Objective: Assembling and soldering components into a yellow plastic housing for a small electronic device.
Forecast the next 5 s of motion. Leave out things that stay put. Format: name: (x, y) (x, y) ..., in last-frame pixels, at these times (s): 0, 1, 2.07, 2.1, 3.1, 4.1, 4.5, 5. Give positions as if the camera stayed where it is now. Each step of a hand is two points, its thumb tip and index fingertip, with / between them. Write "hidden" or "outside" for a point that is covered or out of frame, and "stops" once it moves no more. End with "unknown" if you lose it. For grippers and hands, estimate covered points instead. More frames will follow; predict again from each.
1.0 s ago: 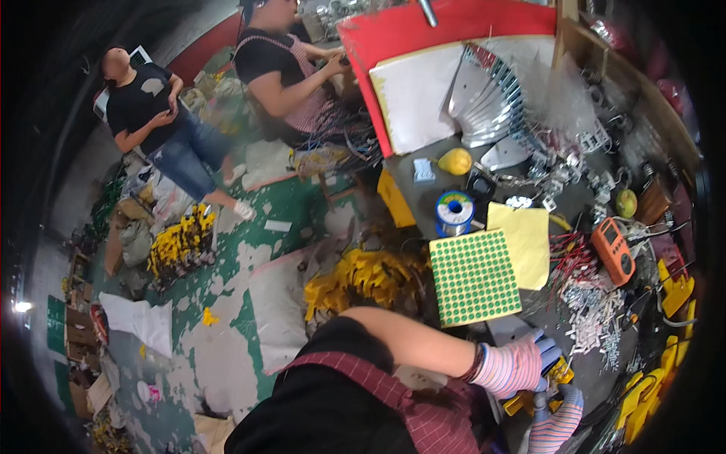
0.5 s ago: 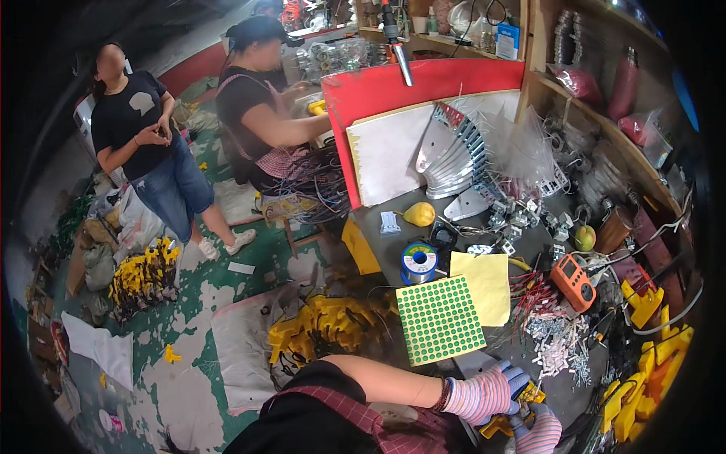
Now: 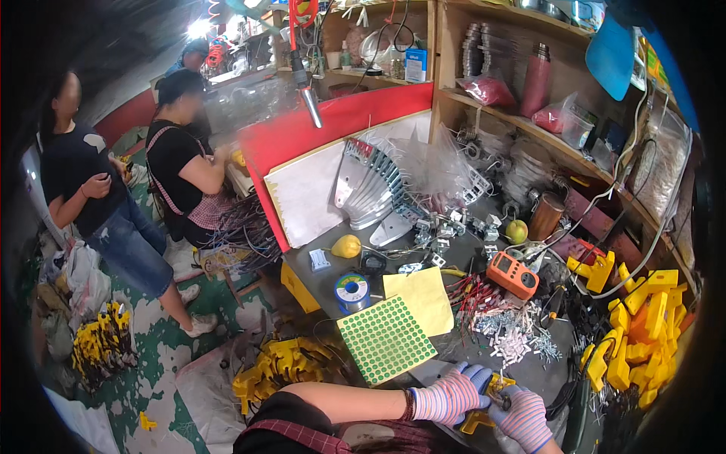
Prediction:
left hand: (458, 420)/(482, 404) (458, 406)/(482, 394) (457, 397)/(488, 380) (457, 397)/(488, 381) (458, 398)/(494, 387) (463, 399)/(494, 387) (455, 397)/(482, 388) (456, 402)/(487, 390)
right hand: (489, 411)/(503, 400) (504, 395)/(506, 390) (507, 389)/(503, 384) (507, 389)/(503, 384) (510, 388)/(508, 382) (512, 384)/(507, 376) (503, 395)/(509, 382) (494, 411)/(500, 395)

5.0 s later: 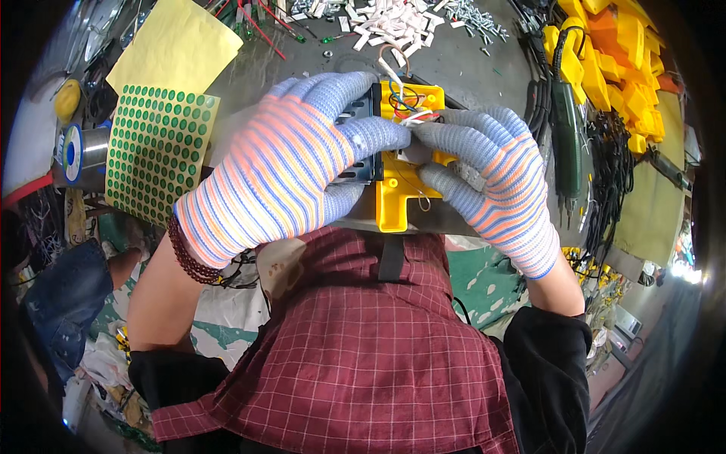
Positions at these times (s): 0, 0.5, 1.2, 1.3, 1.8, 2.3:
yellow plastic housing with metal blade: (406, 166) (406, 164) (405, 157) (404, 160) (406, 165) (402, 152)
white switch with wires: (417, 148) (414, 145) (405, 143) (407, 145) (408, 150) (407, 130)
left hand: (346, 175)/(393, 130) (349, 185)/(377, 111) (337, 182)/(341, 91) (333, 198)/(331, 103) (369, 214)/(379, 195) (376, 162)/(404, 138)
right hand: (430, 170)/(427, 136) (432, 171)/(424, 145) (437, 179)/(417, 146) (435, 182)/(418, 152) (437, 186)/(421, 157) (465, 193)/(496, 140)

